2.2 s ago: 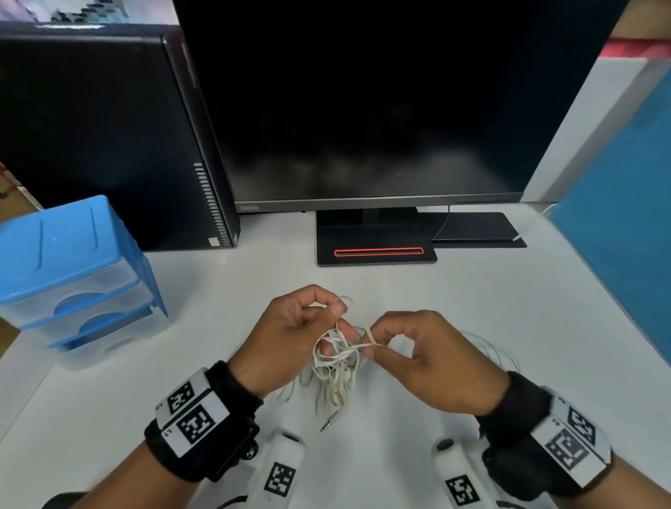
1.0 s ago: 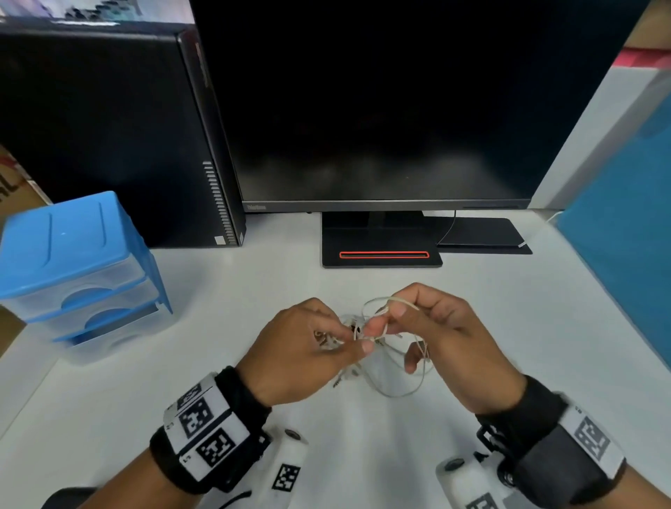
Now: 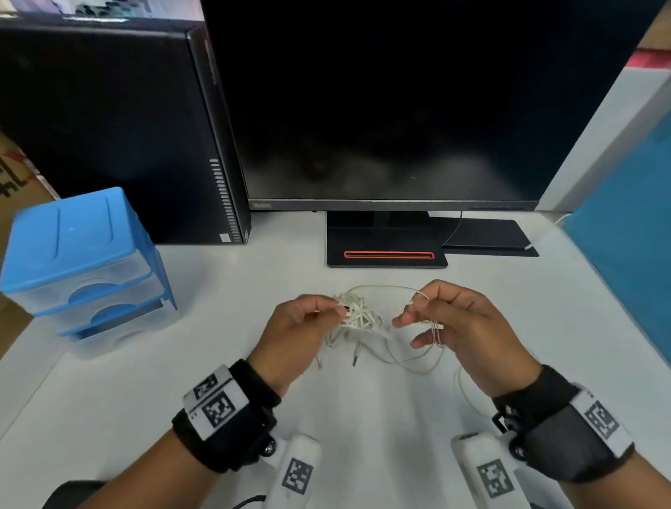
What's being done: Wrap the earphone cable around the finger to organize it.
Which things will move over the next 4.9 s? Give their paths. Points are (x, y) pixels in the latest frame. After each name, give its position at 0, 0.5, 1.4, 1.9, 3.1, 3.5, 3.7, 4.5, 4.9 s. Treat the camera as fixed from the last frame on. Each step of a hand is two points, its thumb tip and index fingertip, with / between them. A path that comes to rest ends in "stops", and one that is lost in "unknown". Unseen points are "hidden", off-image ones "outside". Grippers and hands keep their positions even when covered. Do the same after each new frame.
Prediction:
tangled bundle of white earphones: (360, 320) (369, 347) (347, 343) (354, 355) (380, 352) (380, 345) (378, 358) (373, 363) (386, 353)
left hand: (341, 313)/(346, 312) (367, 331)/(364, 334) (349, 318)/(350, 310) (356, 338)/(362, 330) (371, 346)/(370, 341) (377, 360)/(379, 312) (375, 356)/(380, 316) (366, 324)/(364, 335) (377, 339)/(384, 331)
right hand: (414, 306)/(413, 314) (369, 343)/(374, 351) (401, 331)/(401, 343) (383, 353)/(374, 289) (398, 340)/(390, 350) (401, 319)/(395, 329) (392, 331)/(387, 337) (395, 326)/(392, 340) (396, 326)/(384, 329)

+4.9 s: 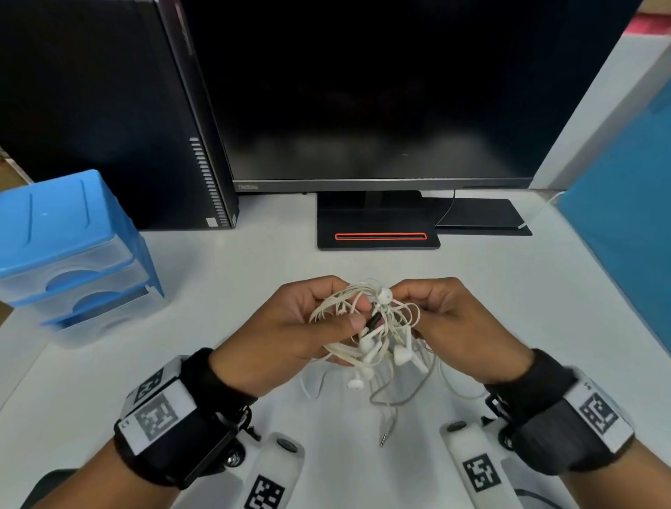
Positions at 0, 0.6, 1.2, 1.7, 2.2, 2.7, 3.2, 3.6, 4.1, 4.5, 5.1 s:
tangled bundle of white earphones: (375, 334) (361, 330) (348, 335) (348, 331) (340, 330) (337, 337) (336, 331) (344, 326) (346, 338) (339, 324) (346, 320)
left hand: (365, 320)/(372, 311) (377, 349)/(369, 316) (369, 344)/(350, 333) (358, 323)/(362, 315) (333, 313)/(354, 305) (355, 341)/(357, 330) (360, 328)/(348, 318) (349, 313)/(359, 309) (356, 336)/(359, 323) (336, 299)/(334, 311) (346, 333)/(356, 286)
right hand: (386, 307)/(373, 310) (387, 300)/(373, 303) (382, 306)/(367, 311) (387, 292)/(378, 301) (392, 293)/(384, 300) (372, 311)/(370, 317) (378, 300)/(358, 316) (386, 293)/(368, 303) (374, 297)/(366, 315) (388, 297)/(378, 309) (403, 275)/(392, 293)

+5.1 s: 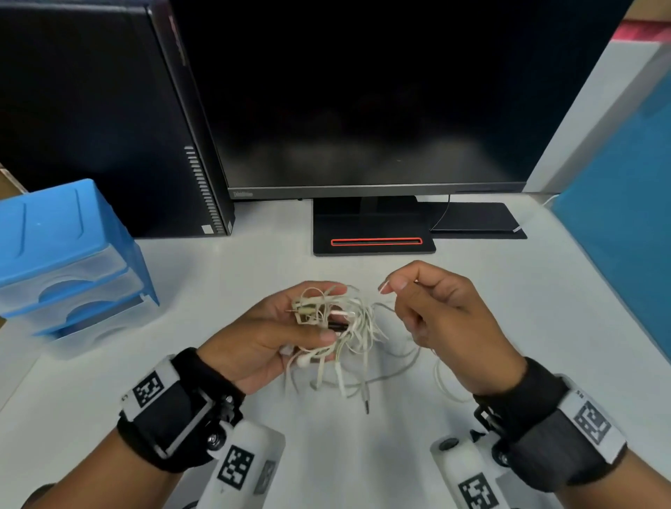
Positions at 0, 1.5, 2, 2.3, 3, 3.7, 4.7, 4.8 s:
tangled bundle of white earphones: (341, 327) (340, 343) (336, 316) (353, 329) (333, 332) (354, 332) (352, 338) (353, 332)
left hand: (340, 341)/(350, 293) (354, 342)/(332, 335) (342, 307)/(320, 293) (351, 323)/(348, 318) (309, 349)/(325, 327) (362, 323)/(359, 314) (358, 314)/(360, 312) (359, 317)/(360, 310)
right hand: (397, 282)/(386, 299) (360, 346)/(353, 331) (360, 341)/(373, 338) (375, 306)/(370, 309) (398, 292)/(392, 305) (439, 248)/(431, 260) (399, 316)/(390, 302) (375, 315)/(382, 317)

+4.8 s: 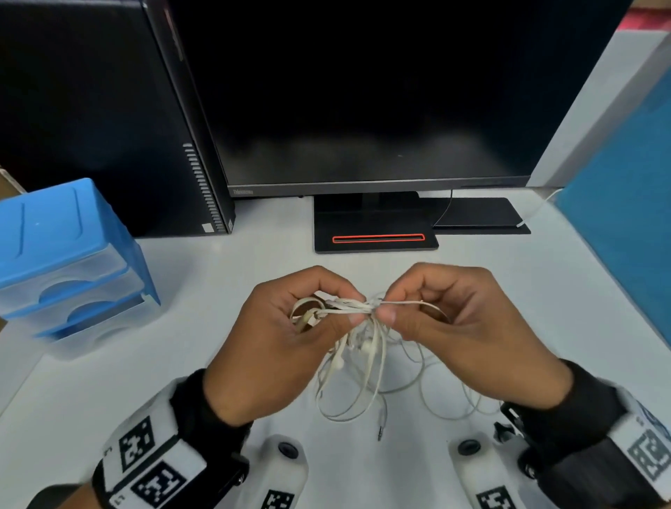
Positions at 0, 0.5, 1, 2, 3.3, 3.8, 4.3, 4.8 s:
tangled bundle of white earphones: (356, 331) (358, 317) (363, 328) (360, 354) (362, 347) (361, 340) (362, 343) (374, 312)
left hand: (363, 315)/(364, 308) (352, 308)/(353, 318) (360, 318)/(364, 303) (351, 318)/(364, 333) (350, 311)/(360, 333) (346, 340)/(364, 321) (351, 323)/(344, 306) (371, 327)/(349, 315)
right hand: (379, 313)/(386, 314) (386, 307)/(378, 301) (383, 310)/(372, 298) (382, 316)/(374, 328) (386, 296)/(380, 312) (392, 298)/(384, 311) (391, 296)/(385, 308) (405, 286)/(396, 300)

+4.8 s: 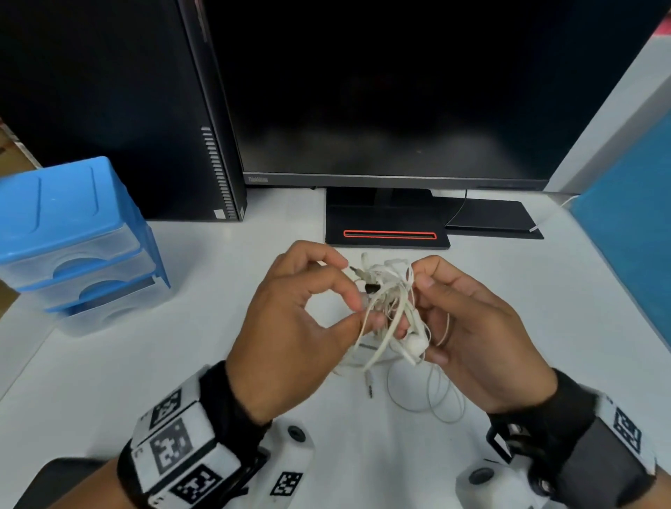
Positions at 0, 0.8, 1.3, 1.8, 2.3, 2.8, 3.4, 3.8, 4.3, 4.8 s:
tangled bundle of white earphones: (391, 306) (389, 325) (388, 336) (383, 311) (380, 313) (381, 311) (384, 304) (389, 308) (386, 309) (382, 322)
left hand: (388, 321)/(366, 307) (382, 325)/(380, 321) (373, 323)/(382, 327) (358, 294)/(364, 297) (365, 290)/(385, 301) (366, 296)/(358, 278) (356, 289)/(369, 273) (380, 312)/(380, 268) (367, 334)/(383, 279) (356, 333)/(384, 286)
right hand: (424, 282)/(413, 296) (405, 289)/(403, 305) (397, 299)/(390, 316) (410, 281)/(401, 282) (382, 328)/(395, 308) (404, 299)/(409, 317) (413, 301)/(404, 306) (405, 295)/(410, 314) (396, 310)/(408, 324) (394, 317)/(413, 325)

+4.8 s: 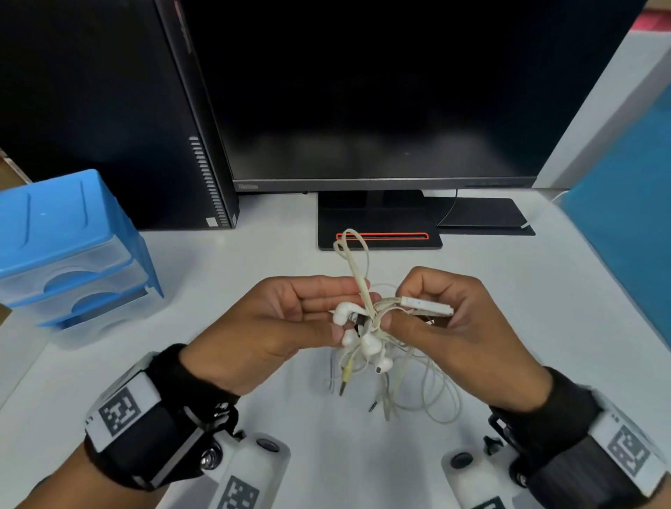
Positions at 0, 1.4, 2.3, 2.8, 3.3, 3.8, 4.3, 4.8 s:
tangled bundle of white earphones: (371, 325) (374, 320) (368, 322) (358, 318) (365, 313) (371, 326) (362, 334) (366, 337)
left hand: (345, 337)/(372, 289) (368, 342)/(379, 292) (336, 336)/(369, 297) (358, 344)/(356, 290) (368, 344)/(361, 285) (364, 325)/(367, 307) (356, 326)/(357, 325) (361, 322)/(364, 327)
right hand: (382, 319)/(401, 327) (364, 328)/(371, 341) (362, 327)/(369, 340) (404, 311)/(396, 307) (368, 329)/(364, 331) (383, 331)/(386, 325) (370, 325)/(377, 336) (365, 327)/(378, 338)

